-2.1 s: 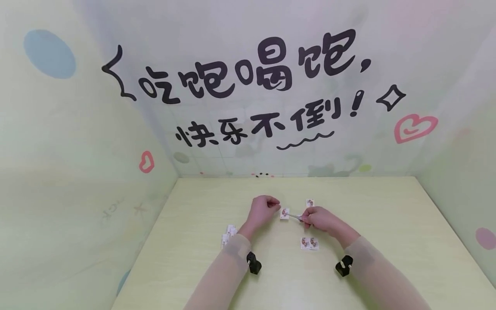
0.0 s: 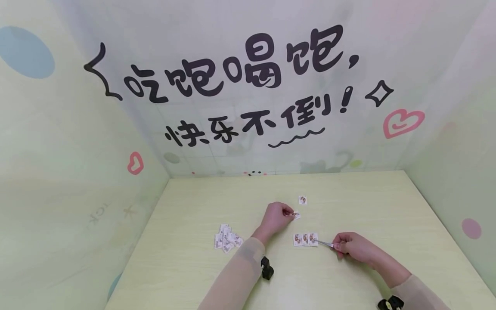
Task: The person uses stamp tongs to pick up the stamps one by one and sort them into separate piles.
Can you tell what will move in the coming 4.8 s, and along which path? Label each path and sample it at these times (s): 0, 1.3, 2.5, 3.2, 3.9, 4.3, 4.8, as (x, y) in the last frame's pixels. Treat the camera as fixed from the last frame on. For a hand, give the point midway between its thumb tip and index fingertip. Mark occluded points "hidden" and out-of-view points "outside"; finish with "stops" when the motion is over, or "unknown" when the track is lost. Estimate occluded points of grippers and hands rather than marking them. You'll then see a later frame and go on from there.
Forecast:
metal stamp tongs: (329, 245) (335, 240) (306, 212) (308, 213) (307, 216) (299, 216) (297, 215)
white stamp with reddish picture: (297, 214) (297, 214) (297, 215) (296, 215) (295, 215) (288, 219) (287, 219)
left hand: (285, 215) (285, 216) (285, 216) (284, 216) (283, 215) (275, 213) (276, 220)
right hand: (325, 247) (331, 241) (301, 214) (303, 214) (303, 217) (297, 214) (294, 215)

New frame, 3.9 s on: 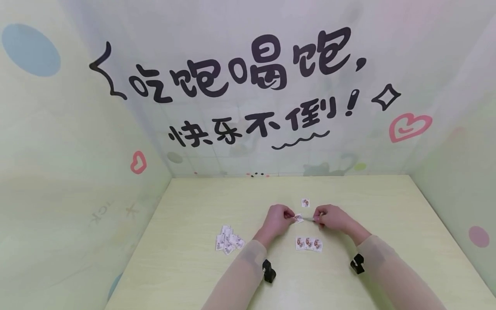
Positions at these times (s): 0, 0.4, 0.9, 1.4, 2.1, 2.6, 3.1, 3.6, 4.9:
metal stamp tongs: (310, 219) (302, 219) (300, 218) (299, 221) (301, 223) (301, 223) (313, 225) (326, 242) (331, 256)
white stamp with reddish picture: (298, 218) (291, 221) (290, 222) (288, 218) (288, 219) (289, 219) (299, 220) (311, 237) (314, 253)
left hand: (286, 218) (277, 216) (279, 222) (279, 220) (277, 220) (278, 219) (286, 207) (290, 203) (295, 204)
right hand: (306, 220) (300, 217) (297, 217) (296, 222) (297, 223) (297, 223) (309, 228) (323, 244) (329, 257)

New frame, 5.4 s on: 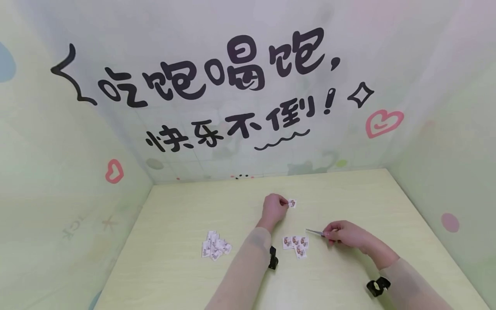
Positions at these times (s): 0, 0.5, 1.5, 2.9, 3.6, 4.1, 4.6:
metal stamp tongs: (318, 232) (308, 209) (291, 215) stops
white stamp with reddish picture: (292, 203) (293, 204) (286, 209) (282, 214) (278, 218) (281, 213) (282, 214)
left hand: (280, 204) (280, 205) (275, 211) (271, 214) stops
right hand: (315, 235) (303, 213) (284, 218) (285, 222) stops

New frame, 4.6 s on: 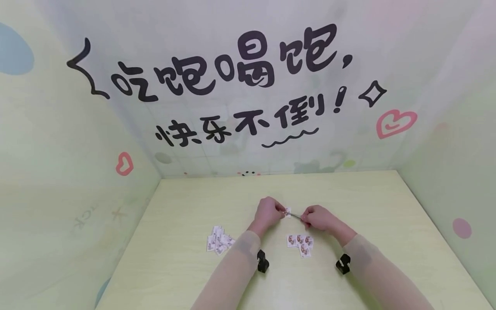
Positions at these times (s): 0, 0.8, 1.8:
metal stamp tongs: (298, 217) (301, 221) (310, 251)
white stamp with reddish picture: (288, 212) (287, 216) (296, 247)
left hand: (277, 213) (274, 207) (262, 213)
right hand: (293, 219) (296, 223) (308, 252)

